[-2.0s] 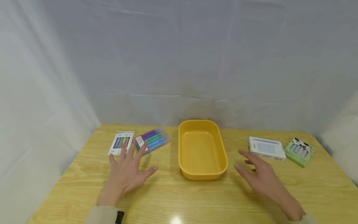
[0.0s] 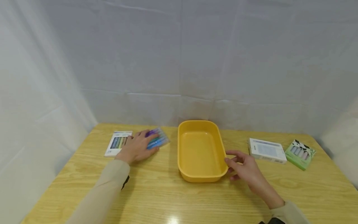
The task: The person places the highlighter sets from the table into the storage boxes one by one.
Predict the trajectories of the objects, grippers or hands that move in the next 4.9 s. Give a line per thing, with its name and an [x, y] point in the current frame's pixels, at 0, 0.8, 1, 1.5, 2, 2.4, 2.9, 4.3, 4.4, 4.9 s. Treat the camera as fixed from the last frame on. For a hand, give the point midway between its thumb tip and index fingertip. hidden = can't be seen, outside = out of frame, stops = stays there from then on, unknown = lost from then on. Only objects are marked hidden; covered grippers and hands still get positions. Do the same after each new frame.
clear pack of purple, green and blue highlighters: [152, 141] [155, 144] [155, 145] [155, 147] [154, 147] [152, 147] [151, 146] [158, 140] [159, 139] [165, 139]
left hand: [156, 140] [158, 142] [158, 144] [158, 145] [158, 144] [156, 143] [156, 141] [163, 139] [164, 139] [169, 140]

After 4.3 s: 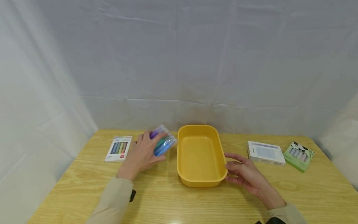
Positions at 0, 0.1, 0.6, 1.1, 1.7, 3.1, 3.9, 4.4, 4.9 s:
clear pack of purple, green and blue highlighters: [158, 144] [159, 143] [165, 143] [170, 142] [179, 141] [200, 148] [200, 157] [199, 161] [199, 162]
left hand: [163, 143] [164, 144] [169, 144] [174, 144] [184, 145] [204, 155] [204, 160] [204, 163] [204, 164]

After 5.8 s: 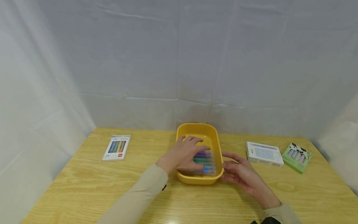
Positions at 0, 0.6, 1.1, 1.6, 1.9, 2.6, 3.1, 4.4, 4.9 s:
left hand: [202, 156] [195, 143] [185, 138] [174, 137] [166, 136] [151, 134] [140, 135] [128, 140] [126, 140]

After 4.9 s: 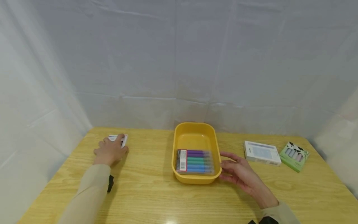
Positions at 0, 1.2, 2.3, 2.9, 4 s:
white box of multicolored highlighters with red logo: [116, 146] [123, 141] [154, 133] [174, 132] [191, 129]
left hand: [123, 140] [130, 139] [157, 136] [177, 137] [195, 136]

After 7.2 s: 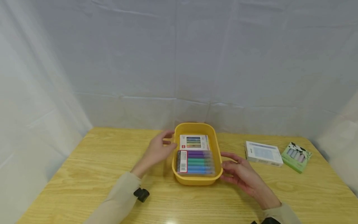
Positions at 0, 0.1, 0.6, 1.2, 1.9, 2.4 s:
left hand: [172, 137] [169, 139] [171, 150] stops
right hand: [214, 156] [214, 156] [214, 156] [214, 156] [219, 156] [240, 152]

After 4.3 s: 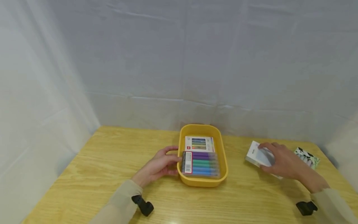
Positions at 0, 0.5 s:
white box with pale blue panel: [265, 158] [254, 152]
right hand: [251, 156] [242, 150]

